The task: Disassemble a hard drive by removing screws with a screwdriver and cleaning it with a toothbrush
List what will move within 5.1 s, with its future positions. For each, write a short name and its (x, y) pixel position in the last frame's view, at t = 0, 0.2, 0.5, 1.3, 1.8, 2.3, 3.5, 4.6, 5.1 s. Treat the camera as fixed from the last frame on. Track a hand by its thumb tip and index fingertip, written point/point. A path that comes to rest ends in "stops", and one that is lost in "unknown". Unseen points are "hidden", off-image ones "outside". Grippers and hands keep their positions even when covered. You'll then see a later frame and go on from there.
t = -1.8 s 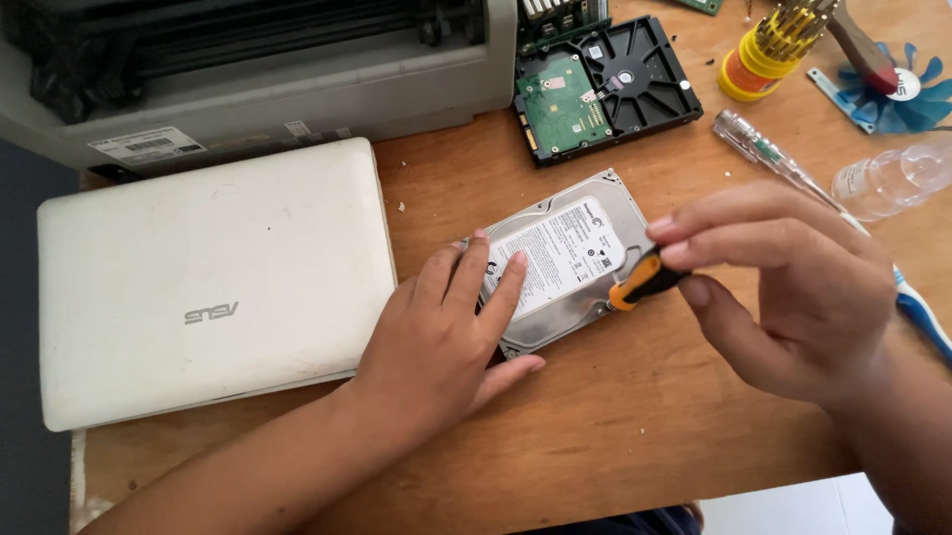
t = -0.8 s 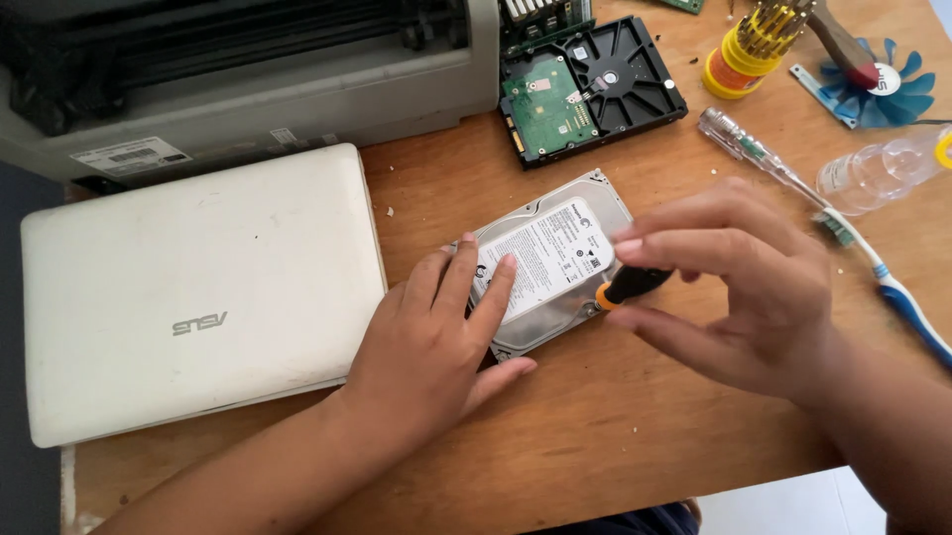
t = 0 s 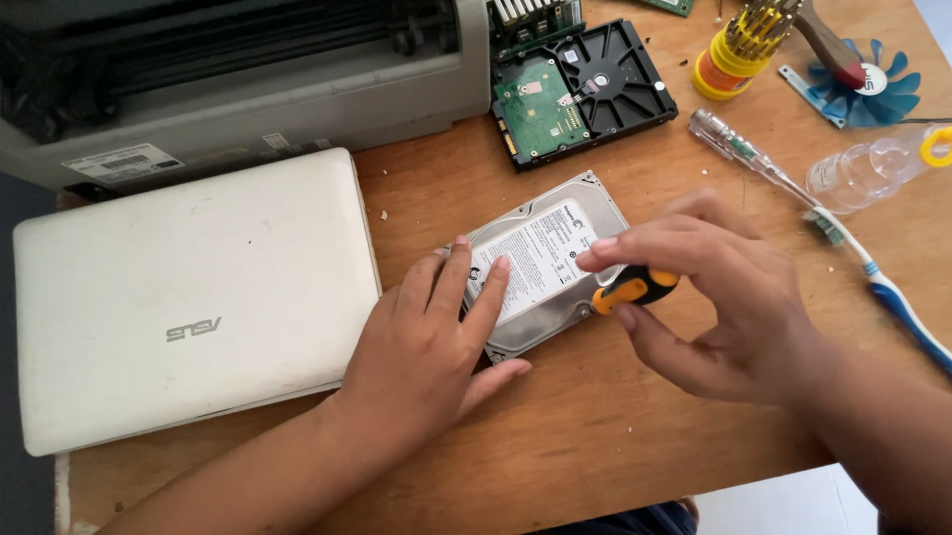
orange and black screwdriver: (628, 288) (632, 273) (664, 292) (617, 306) (621, 311) (619, 307) (722, 195) (561, 338) (525, 357)
small metal screw: (585, 308) (585, 308) (585, 308) (582, 313) (581, 315) (581, 314) (652, 245) hidden hidden
right hand: (607, 306)/(605, 256) (598, 304)/(612, 214) (635, 305)/(601, 280) (592, 320)/(595, 311) (589, 321)/(591, 315) (590, 321)/(592, 313) (673, 211)/(675, 211) (562, 357)/(560, 299) (524, 378)/(501, 310)

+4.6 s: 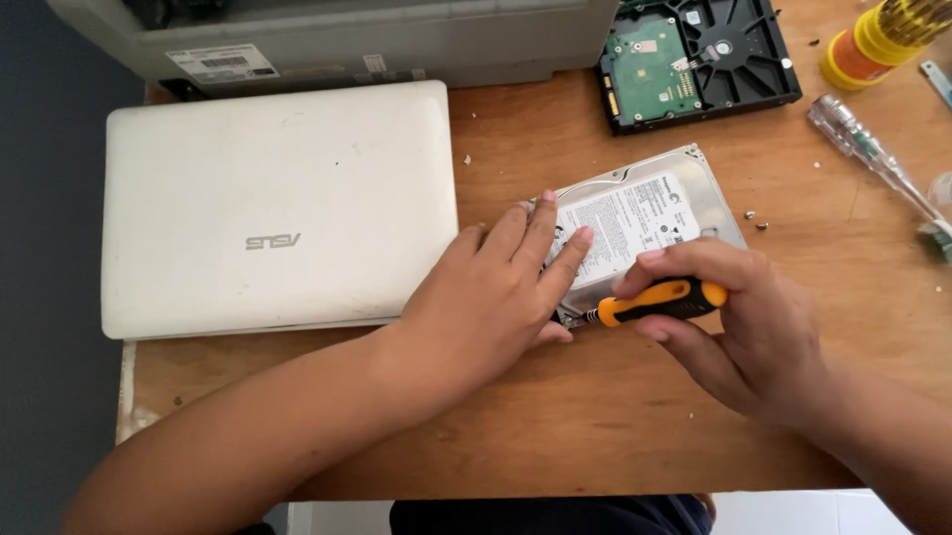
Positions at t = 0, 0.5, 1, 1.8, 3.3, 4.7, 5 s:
orange and black screwdriver: (654, 302) (620, 312) (599, 306) (576, 329) (576, 316) (788, 187) (804, 191)
small metal screw: (573, 321) (573, 321) (573, 321) (573, 321) (563, 315) (743, 210) (732, 199)
left hand: (567, 337)/(585, 231) (566, 337)/(585, 230) (569, 368)/(589, 230) (610, 361)/(617, 158) (603, 338)/(618, 179) (596, 341)/(580, 206) (593, 327)/(567, 181)
right hand: (649, 322)/(662, 261) (610, 336)/(606, 259) (617, 345)/(623, 306) (617, 370)/(594, 333) (614, 359)/(576, 331) (760, 205)/(757, 212) (831, 156)/(797, 118)

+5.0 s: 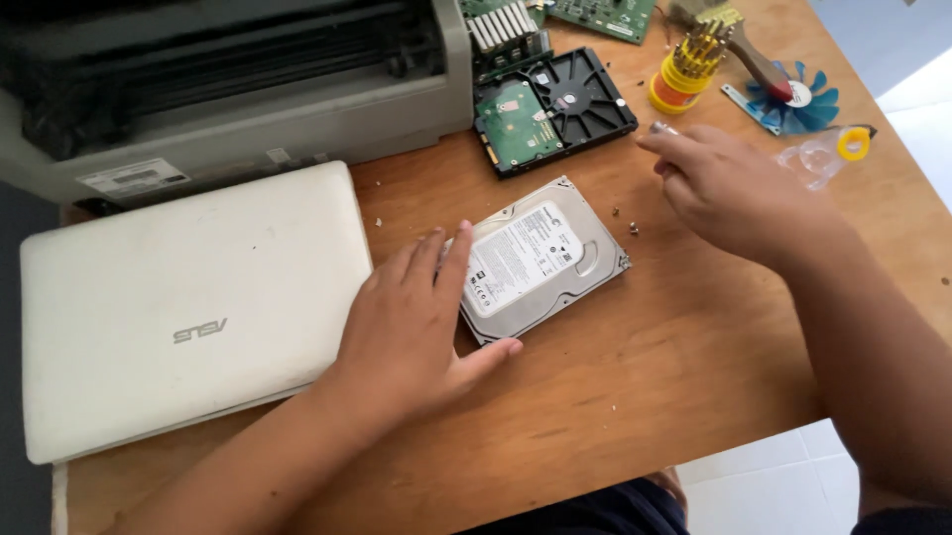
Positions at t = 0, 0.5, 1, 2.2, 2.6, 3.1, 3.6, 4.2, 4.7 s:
orange and black screwdriver: (659, 200) (681, 201) stops
blue and white toothbrush: (699, 243) (699, 243) (809, 209) (572, 215) (564, 241) (502, 306) (564, 234) (512, 311) (585, 240)
left hand: (517, 349)/(465, 227) (511, 355)/(465, 225) (501, 354)/(456, 223) (500, 358)/(437, 211) (502, 356)/(440, 208) (500, 357)/(444, 207) (501, 359)/(446, 212) (502, 358)/(456, 219) (502, 357)/(458, 222)
right hand: (667, 170)/(640, 145) (791, 196)/(785, 195) (783, 242)/(785, 222) (626, 286)/(582, 237) (626, 309)/(564, 263) (616, 343)/(542, 299) (622, 290)/(573, 245) (626, 337)/(549, 299) (648, 280)/(605, 241)

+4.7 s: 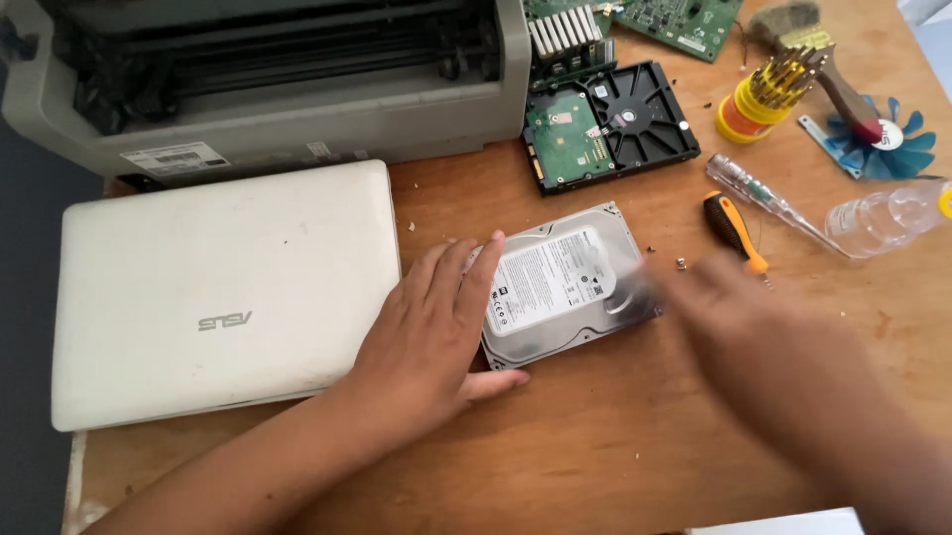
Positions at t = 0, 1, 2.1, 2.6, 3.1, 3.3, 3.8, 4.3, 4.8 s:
silver hard drive with white label: (555, 285) (558, 287) (556, 290) (560, 261) (545, 258) (524, 256) (548, 296) (561, 306) (565, 306)
blue and white toothbrush: (632, 279) (803, 278) (723, 248) (609, 242) (635, 190) (798, 190) (797, 268) stops
left hand: (523, 382)/(496, 239) (525, 375)/(495, 240) (517, 378)/(492, 264) (497, 298)/(509, 310) (502, 324)/(488, 287) (510, 349)/(460, 266) (519, 392)/(467, 288) (526, 412)/(497, 269) (547, 398)/(542, 300)
right hand: (691, 323)/(649, 275) (788, 256)/(801, 275) (685, 261)/(650, 206) (682, 317)/(625, 245) (704, 266)/(657, 193) (810, 208)/(787, 188) (786, 200)/(788, 204) (748, 190)/(750, 166) (664, 240)/(667, 271)

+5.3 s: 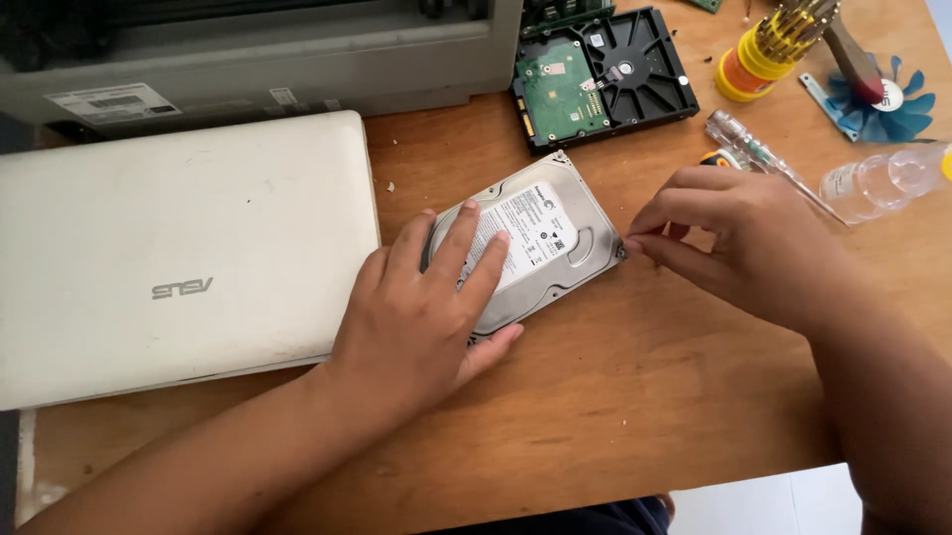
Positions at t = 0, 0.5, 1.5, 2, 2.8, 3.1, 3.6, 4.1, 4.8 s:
orange and black screwdriver: (717, 159) (717, 159) (717, 159) (734, 200) (676, 198) (686, 192) (685, 192) (692, 192) (686, 198)
right hand: (634, 246)/(634, 242) (635, 244)/(638, 250) (633, 246)/(667, 271) (737, 204)/(768, 200) (664, 224)/(685, 126) (671, 216)/(700, 127) (669, 215)/(705, 128) (673, 218)/(712, 135) (665, 222)/(703, 139)

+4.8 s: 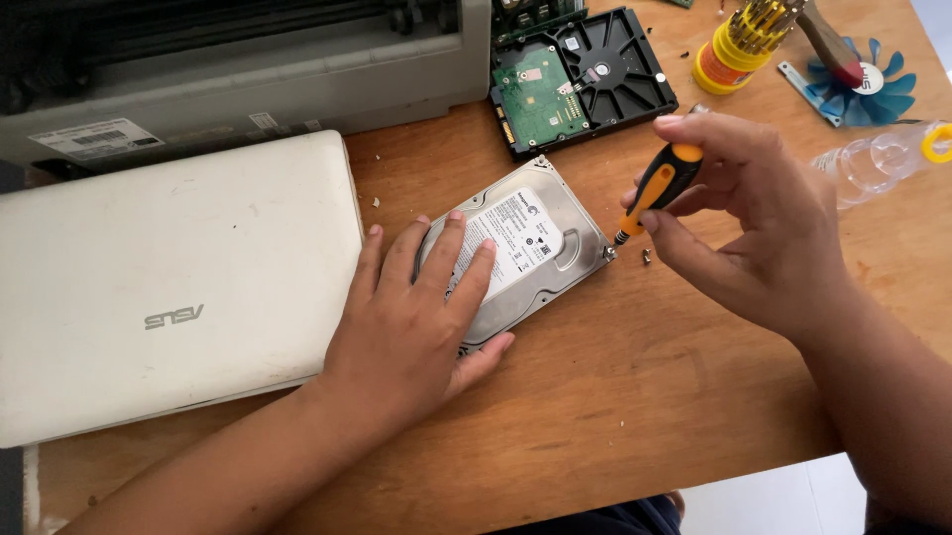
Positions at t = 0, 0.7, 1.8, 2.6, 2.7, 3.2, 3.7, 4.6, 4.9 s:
left hand: (507, 336)/(485, 249) (507, 337)/(485, 250) (510, 333)/(488, 246) (510, 333)/(488, 246) (510, 333)/(488, 246) (532, 352)/(510, 250) (589, 255)/(611, 238) (587, 258)/(605, 249) (586, 258)/(603, 247)

